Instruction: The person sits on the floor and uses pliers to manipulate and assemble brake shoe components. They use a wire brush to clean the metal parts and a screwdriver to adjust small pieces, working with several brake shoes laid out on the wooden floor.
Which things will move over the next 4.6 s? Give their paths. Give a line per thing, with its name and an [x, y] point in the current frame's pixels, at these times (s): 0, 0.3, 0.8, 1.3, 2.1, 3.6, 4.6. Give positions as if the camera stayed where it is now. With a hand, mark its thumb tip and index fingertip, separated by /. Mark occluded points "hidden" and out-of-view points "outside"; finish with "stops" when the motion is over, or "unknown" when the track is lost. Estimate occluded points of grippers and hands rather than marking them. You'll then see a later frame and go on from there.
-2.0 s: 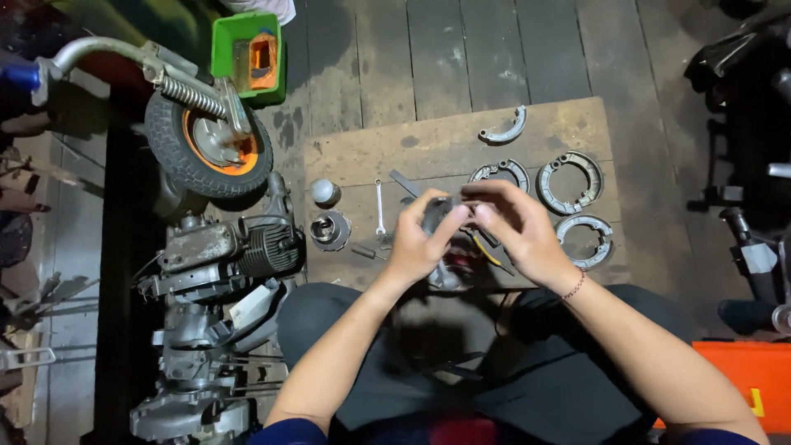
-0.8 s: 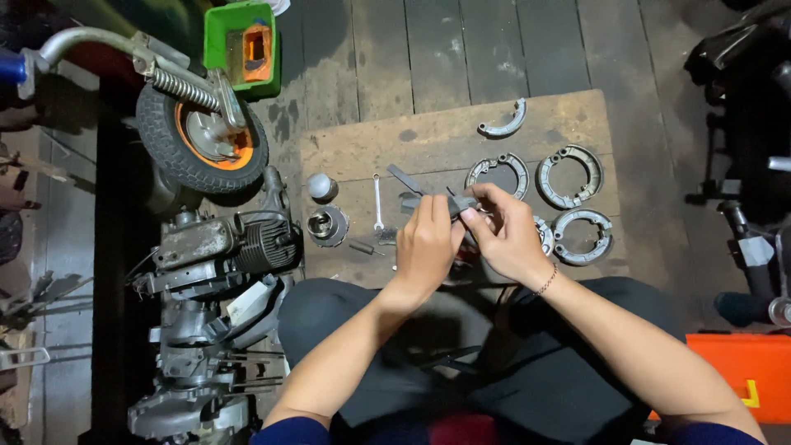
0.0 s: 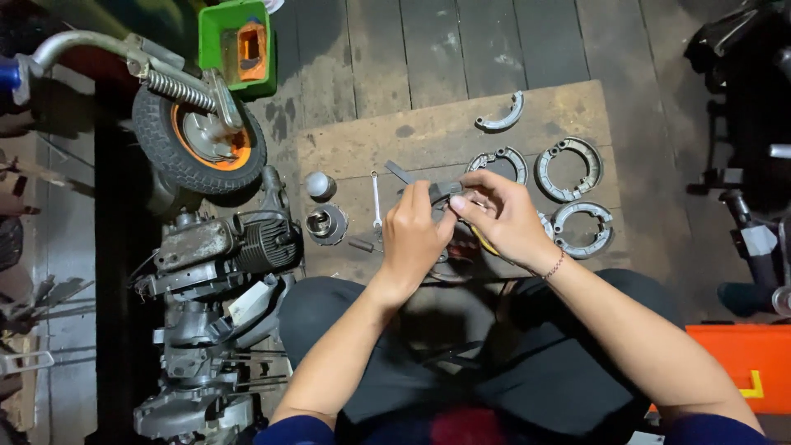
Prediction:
grey curved brake shoe: [435, 203] [433, 203] [428, 225] [430, 250] [434, 246] [400, 182] [390, 182]
yellow-handled pliers: [482, 240] [482, 240] [482, 240] [482, 240] [482, 240] [477, 223] [444, 220]
left hand: [455, 199]/[431, 187] [455, 203]/[430, 185] [468, 193]/[451, 214] [477, 260]/[463, 249] [468, 209]/[468, 238] [434, 170]/[407, 178] [420, 163]/[399, 175]
right hand: [457, 202]/[459, 186] [462, 208]/[459, 182] [474, 195]/[471, 167] [471, 229]/[466, 213] [470, 227]/[463, 208] [500, 244]/[495, 215] [497, 233]/[478, 216]

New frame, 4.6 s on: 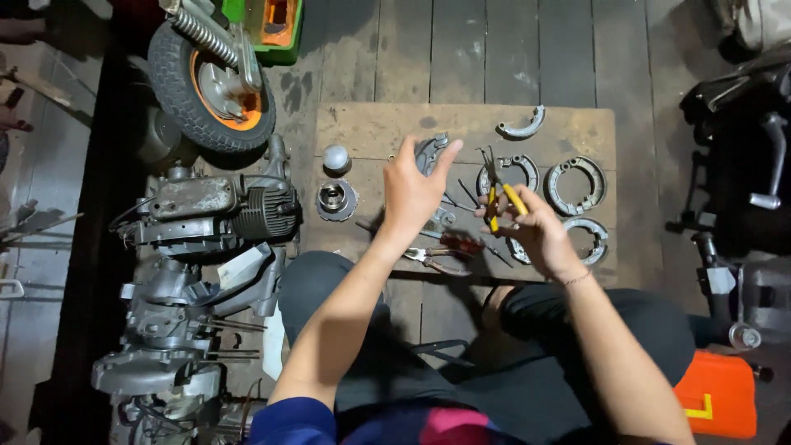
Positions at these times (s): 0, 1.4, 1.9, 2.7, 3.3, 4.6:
grey curved brake shoe: [424, 158] [440, 183] [438, 188] [442, 204] [442, 210] [428, 237]
yellow-handled pliers: [499, 192] [529, 211] [531, 218] [515, 231] [509, 232] [500, 245]
left hand: [462, 142]/[431, 154] [472, 164]/[469, 173] [473, 172]/[469, 179] [471, 232]/[458, 192] [469, 224]/[451, 195] [458, 235]/[451, 207]
right hand: [521, 223]/[500, 206] [551, 244]/[531, 234] [534, 239]/[526, 208] [522, 253]/[509, 245] [528, 261]/[504, 245] [504, 264]/[496, 266]

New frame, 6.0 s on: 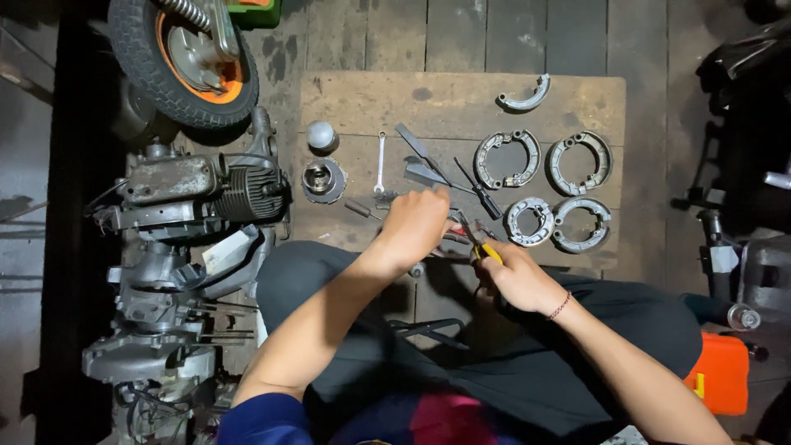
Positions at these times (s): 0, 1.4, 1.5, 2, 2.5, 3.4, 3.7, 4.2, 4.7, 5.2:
grey curved brake shoe: [426, 229] [435, 230] [434, 227] [434, 219] [447, 207] [439, 216] [445, 222] [446, 225] [449, 220] [449, 206]
yellow-handled pliers: [483, 248] [485, 238] [484, 234] [491, 229] [498, 218] [528, 228] [523, 231] [518, 239] [510, 246] [539, 252]
left hand: [450, 226]/[436, 206] [433, 214]/[431, 195] [437, 212]/[432, 187] [450, 205]/[435, 180] [486, 190]/[471, 177] [471, 192]/[465, 181] [470, 199]/[469, 185] [467, 214]/[466, 193] [464, 222]/[464, 202] [499, 264]/[491, 229]
right hand: [480, 264]/[476, 251] [481, 245]/[483, 263] [476, 240]/[479, 241] [471, 231]/[487, 222] [485, 223]/[496, 238] [526, 241]/[522, 230] [519, 249]/[515, 225] [516, 256]/[512, 236] [500, 255]/[510, 249] [529, 255]/[553, 217]

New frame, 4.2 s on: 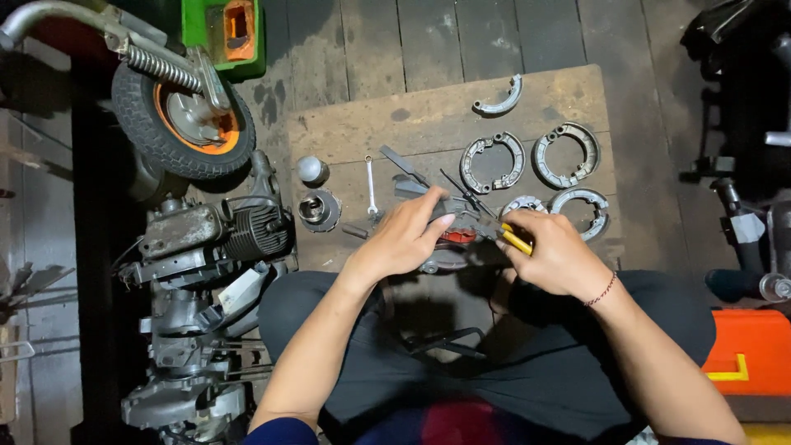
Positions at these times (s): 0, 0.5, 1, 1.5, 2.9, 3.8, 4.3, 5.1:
grey curved brake shoe: [430, 232] [432, 227] [420, 215] [420, 206] [422, 211] [446, 243] [446, 241] [459, 250]
yellow-handled pliers: [507, 235] [502, 242] [520, 246] [526, 245] [516, 243] [506, 245] stops
left hand: [446, 219]/[446, 199] [445, 227]/[446, 208] [473, 264]/[464, 231] [466, 260]/[467, 238] [495, 266]/[453, 235] [498, 261]/[450, 231] [499, 254]/[446, 234] [512, 263]/[459, 244]
right hand: [507, 252]/[501, 233] [493, 253]/[503, 245] [510, 250]/[530, 210] [519, 267]/[540, 212] [502, 250]/[521, 211] [506, 242]/[502, 211] [513, 230]/[502, 216] [485, 249]/[497, 215]

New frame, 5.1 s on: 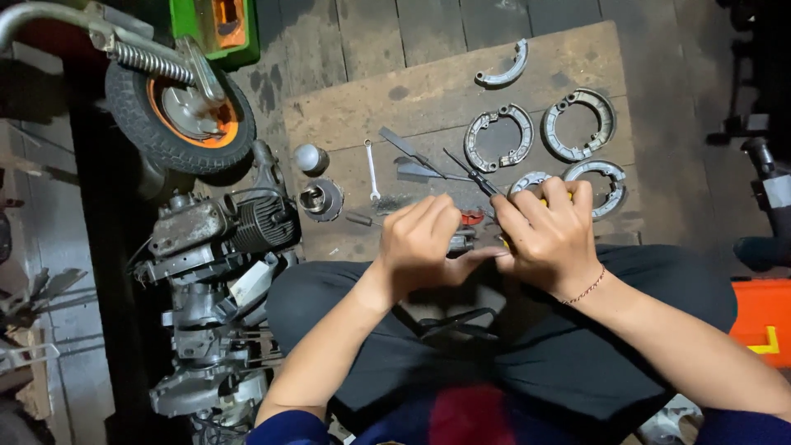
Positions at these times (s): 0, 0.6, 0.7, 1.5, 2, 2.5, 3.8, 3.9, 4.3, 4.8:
grey curved brake shoe: [452, 241] [436, 230] [441, 229] [439, 219] [442, 211] [430, 208] [406, 219] [403, 217] [408, 211] [408, 218]
yellow-handled pliers: [503, 231] [520, 232] hidden [476, 236] [493, 236] [481, 238] [503, 194] [478, 200] [446, 197] [461, 202]
left hand: [507, 253]/[454, 234] [486, 236]/[429, 228] [490, 234]/[435, 226] [503, 230]/[434, 212] [501, 219]/[436, 204] [462, 194]/[443, 194] [432, 171]/[431, 182] [420, 160]/[425, 172] [400, 147]/[421, 153] [407, 154]/[417, 159]
right hand: [482, 237]/[497, 199] [495, 209]/[496, 172] [500, 203]/[496, 172] [501, 206]/[497, 178] [496, 208]/[494, 176] [514, 206]/[502, 166] [511, 194]/[532, 171] [492, 199]/[513, 173] [465, 187]/[488, 174] [462, 182]/[485, 161]

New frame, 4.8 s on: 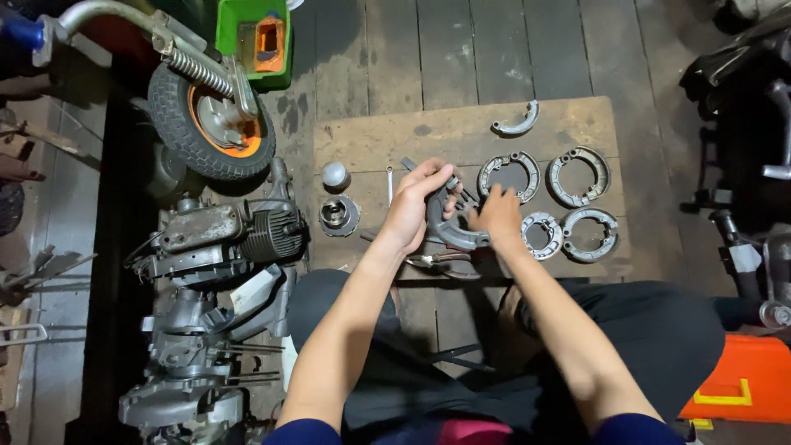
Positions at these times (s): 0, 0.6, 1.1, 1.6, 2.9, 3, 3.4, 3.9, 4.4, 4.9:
grey curved brake shoe: [439, 224] [443, 242] [448, 253] [456, 248] [518, 153] [518, 153] [536, 175] [526, 193] [517, 166] [490, 187]
left hand: [446, 166]/[452, 172] [441, 155]/[455, 172] [451, 160]/[469, 189] [469, 179]/[481, 191] [463, 174]/[465, 143] [463, 174]/[468, 139] [496, 219]/[494, 167] [506, 249]/[511, 180] [500, 226]/[493, 169] [474, 177]/[473, 210]
right hand: [470, 212]/[493, 195] [457, 203]/[454, 178] [470, 212]/[465, 186] [479, 211]/[478, 189] [524, 176]/[527, 130] [531, 176]/[530, 132] [559, 194]/[537, 157] [554, 213]/[530, 148] [532, 182]/[529, 152] [505, 200]/[498, 179]

